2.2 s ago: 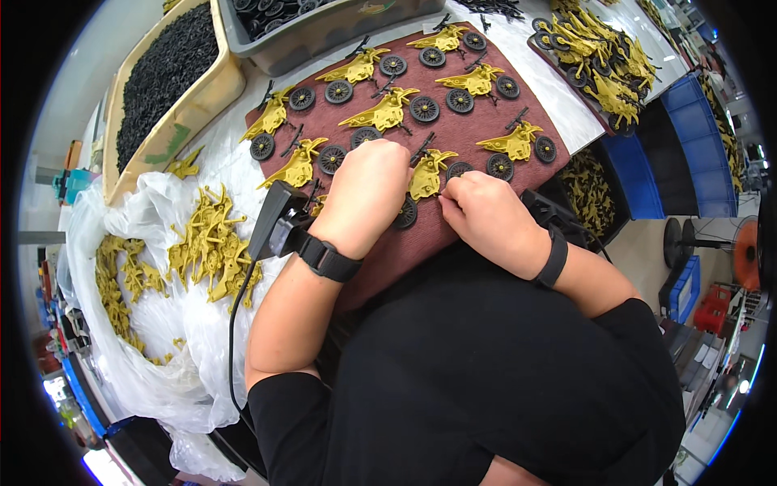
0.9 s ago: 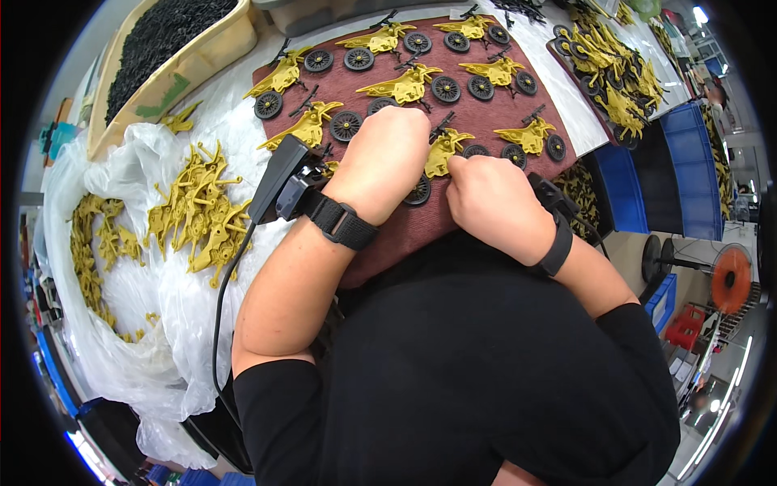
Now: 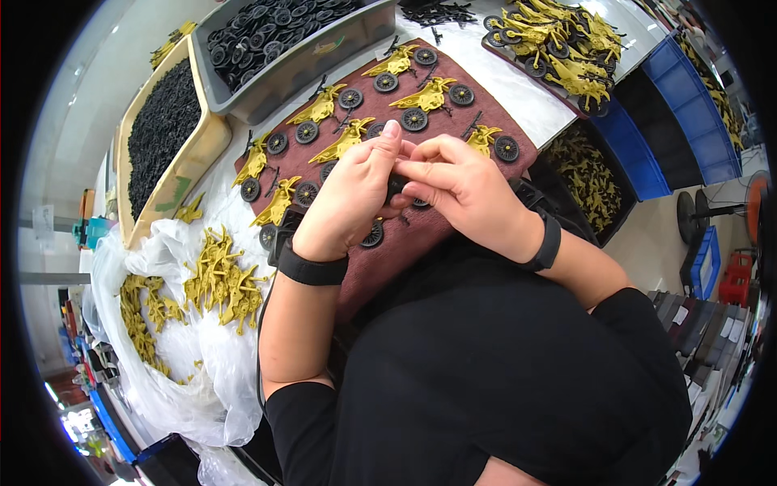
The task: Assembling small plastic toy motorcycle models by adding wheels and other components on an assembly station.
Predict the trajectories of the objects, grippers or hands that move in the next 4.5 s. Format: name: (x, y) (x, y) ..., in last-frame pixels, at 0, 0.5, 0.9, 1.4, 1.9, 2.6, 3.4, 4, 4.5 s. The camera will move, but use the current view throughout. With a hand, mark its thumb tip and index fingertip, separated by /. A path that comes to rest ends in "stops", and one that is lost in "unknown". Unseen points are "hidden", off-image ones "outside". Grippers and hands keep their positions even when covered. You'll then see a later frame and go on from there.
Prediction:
left hand: (392, 123)/(418, 158) (443, 120)/(452, 147) (461, 149)/(453, 147) (452, 153)/(444, 153) (451, 152)/(445, 151) (456, 150)/(450, 150) (455, 147)/(450, 146) (165, 96)/(164, 116) (214, 278)/(206, 260)
right hand: (412, 190)/(397, 163) (457, 143)/(455, 140) (514, 159)/(499, 147) (498, 194)/(489, 184) (506, 182)/(502, 174) (494, 171)/(499, 169) (492, 174)/(499, 167) (506, 163)/(504, 160) (474, 162)/(473, 158)

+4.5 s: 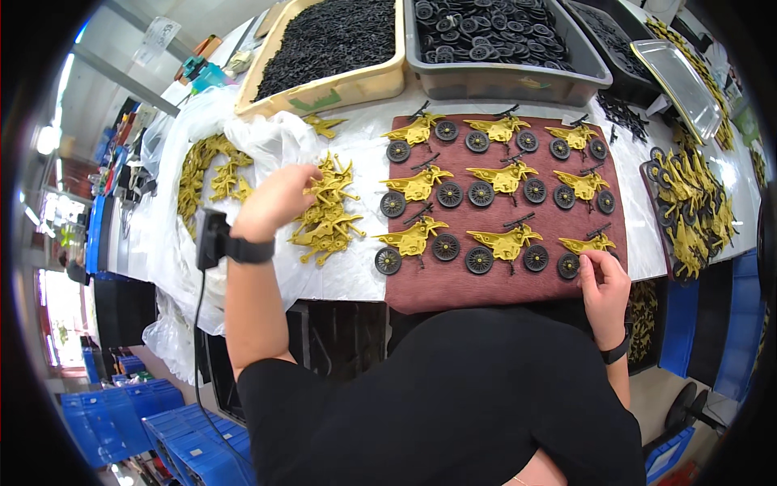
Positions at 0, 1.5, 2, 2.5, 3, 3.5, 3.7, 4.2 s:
yellow toy motorcycle: (413, 239) (413, 239) (413, 239) (419, 236) (428, 252) (437, 260) (409, 239) (409, 256)
yellow motorcycle body half: hidden (421, 231) (419, 234) (420, 234) (427, 248) (437, 258) (410, 237) (409, 254)
left hand: (310, 195)/(314, 175) (402, 256)/(402, 226) (406, 259)/(403, 231) (402, 256)/(402, 227) (411, 276)/(409, 245) (417, 285)/(414, 259) (398, 269)/(401, 250) (402, 285)/(371, 224)
right hand: (585, 260)/(585, 256) (436, 239)/(438, 215) (437, 242)/(442, 225) (443, 261)/(430, 219) (439, 263)/(425, 238) (451, 265)/(433, 245) (465, 222)/(451, 191) (435, 260)/(425, 230)

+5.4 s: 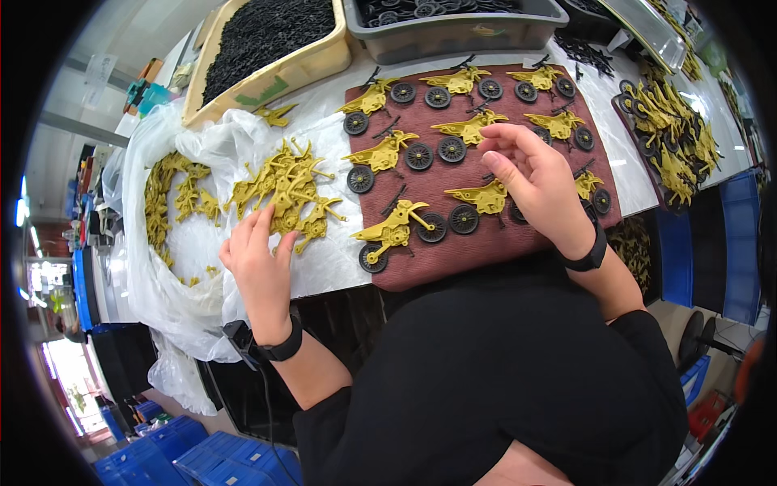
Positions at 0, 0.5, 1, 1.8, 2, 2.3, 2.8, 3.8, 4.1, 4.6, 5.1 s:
yellow toy motorcycle: (486, 198) (486, 198) (486, 198) (519, 207) (522, 205) (532, 195) (528, 190) (511, 149) (516, 146) (526, 164) (496, 136)
yellow motorcycle body half: (287, 214) (496, 191) (493, 194) (515, 204) (520, 203) (530, 192) (524, 186) hidden hidden hidden hidden
small black kickstand: hidden hidden hidden hidden hidden hidden hidden (530, 193) (532, 190) (524, 209) (540, 204)
left hand: (298, 240)/(279, 208) (484, 219)/(487, 185) (482, 221)/(487, 190) (501, 236)/(505, 200) (506, 232)/(508, 200) (516, 220)/(513, 197) (514, 215)/(520, 177) (492, 199)/(503, 156) (500, 200)/(508, 160) (499, 210)/(508, 176) (491, 169)/(486, 133)
right hand: (486, 161)/(481, 136) (507, 194)/(512, 173) (505, 198)/(509, 176) (521, 221)/(519, 189) (521, 221)/(523, 188) (533, 207)/(529, 177) (531, 202)/(530, 171) (531, 214)/(554, 182) (534, 202)/(548, 194) (539, 218)/(539, 209) (605, 141)/(607, 106)

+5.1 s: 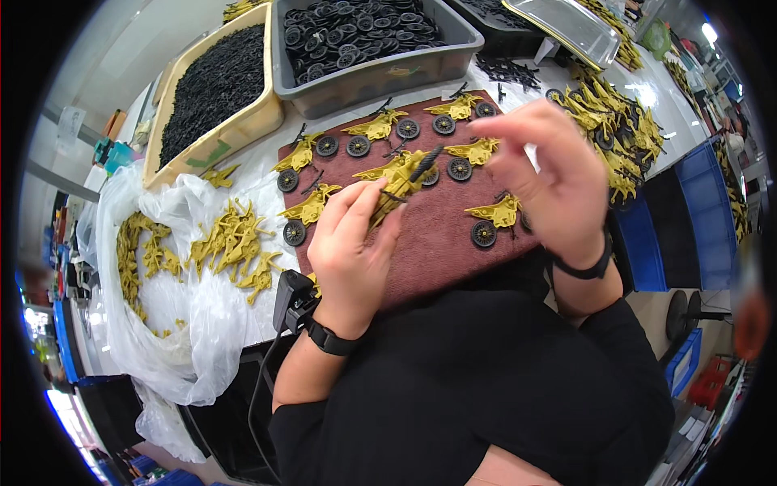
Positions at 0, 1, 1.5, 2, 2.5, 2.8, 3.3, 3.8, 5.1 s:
yellow toy motorcycle: (398, 180) (456, 194) (434, 220) (426, 220) (423, 218) (438, 227) (455, 242) (451, 247) (428, 236)
small black kickstand: (442, 237) (474, 223) (466, 239) hidden hidden hidden hidden hidden hidden
left hand: (398, 211)/(384, 180) (445, 234)/(459, 207) (429, 227)/(412, 184) (449, 226)/(439, 209) (450, 225)/(430, 200) (436, 245)/(426, 214) (440, 252)/(440, 222) (437, 251)/(442, 216) (406, 240)/(411, 218)
right hand: (486, 168)/(483, 133) (478, 238)/(482, 219) (473, 244)/(469, 229) (472, 239)/(469, 233) (462, 238)/(467, 235) (466, 261)/(482, 220) (456, 257)/(454, 220) (467, 240)/(459, 219) (463, 243)/(456, 211)

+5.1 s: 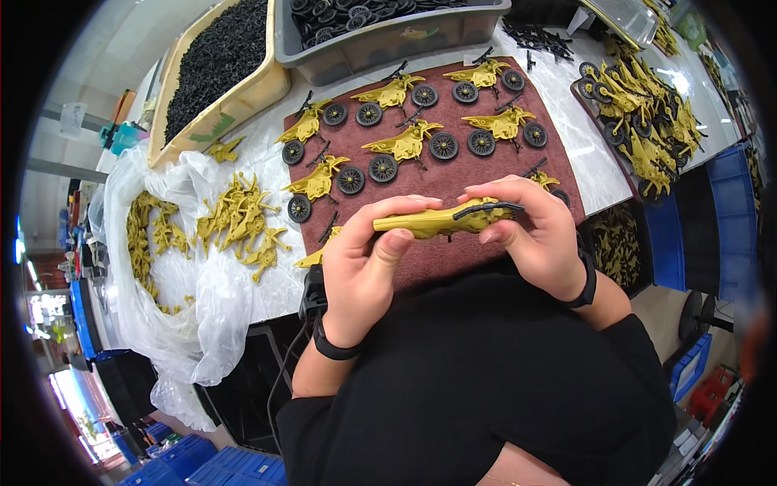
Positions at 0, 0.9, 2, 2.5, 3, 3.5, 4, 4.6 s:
yellow toy motorcycle: (439, 220) (443, 240) (434, 210) stops
yellow toy motorcycle: (543, 181) (543, 181) (543, 181) (543, 181) (543, 181) (543, 181) (570, 206) (588, 216)
yellow motorcycle body half: (263, 252) (263, 252) (266, 252) (541, 186) (544, 187) (539, 189) (573, 202) (590, 212)
left hand: (411, 229)/(420, 202) (421, 261)/(426, 245) (268, 271)/(253, 244) (513, 213)/(525, 180) (518, 216)/(525, 188) (513, 214)/(518, 188) (544, 223)/(543, 202) (549, 238)/(564, 208)
right hand: (479, 232)/(472, 196) (454, 203)/(436, 211) (487, 196)/(492, 158) (546, 184)/(541, 167) (540, 195)/(547, 178) (537, 197)/(545, 180) (561, 237)/(558, 188) (576, 246)/(569, 204)

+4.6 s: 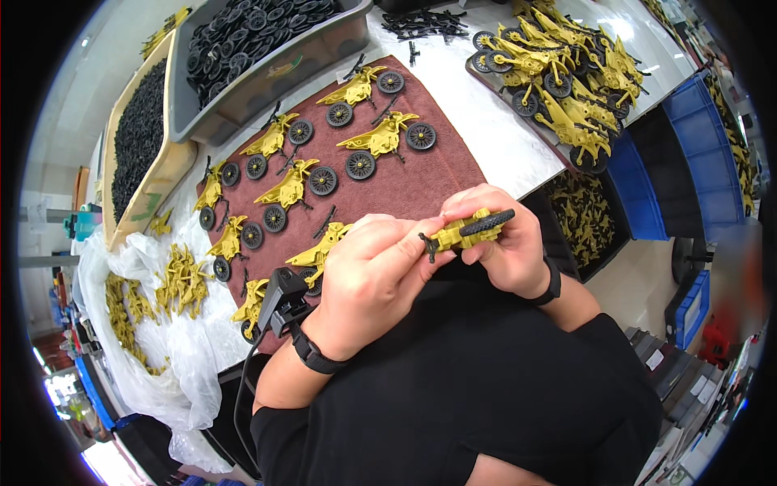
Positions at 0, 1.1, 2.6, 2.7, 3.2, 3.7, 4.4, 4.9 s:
yellow toy motorcycle: (456, 234) (417, 216) (419, 191) stops
yellow motorcycle body half: hidden hidden (242, 232) (238, 231) (238, 238) (234, 236) (228, 250) (230, 235)
left hand: (435, 258)/(440, 224) (390, 233)/(386, 205) (240, 259)/(227, 237) (236, 259)/(224, 237) (244, 258)/(229, 234) (235, 257)/(219, 238) (232, 270)/(217, 251) (240, 262)/(234, 246)
right hand: (462, 265)/(451, 215) (444, 220)/(428, 189) unknown

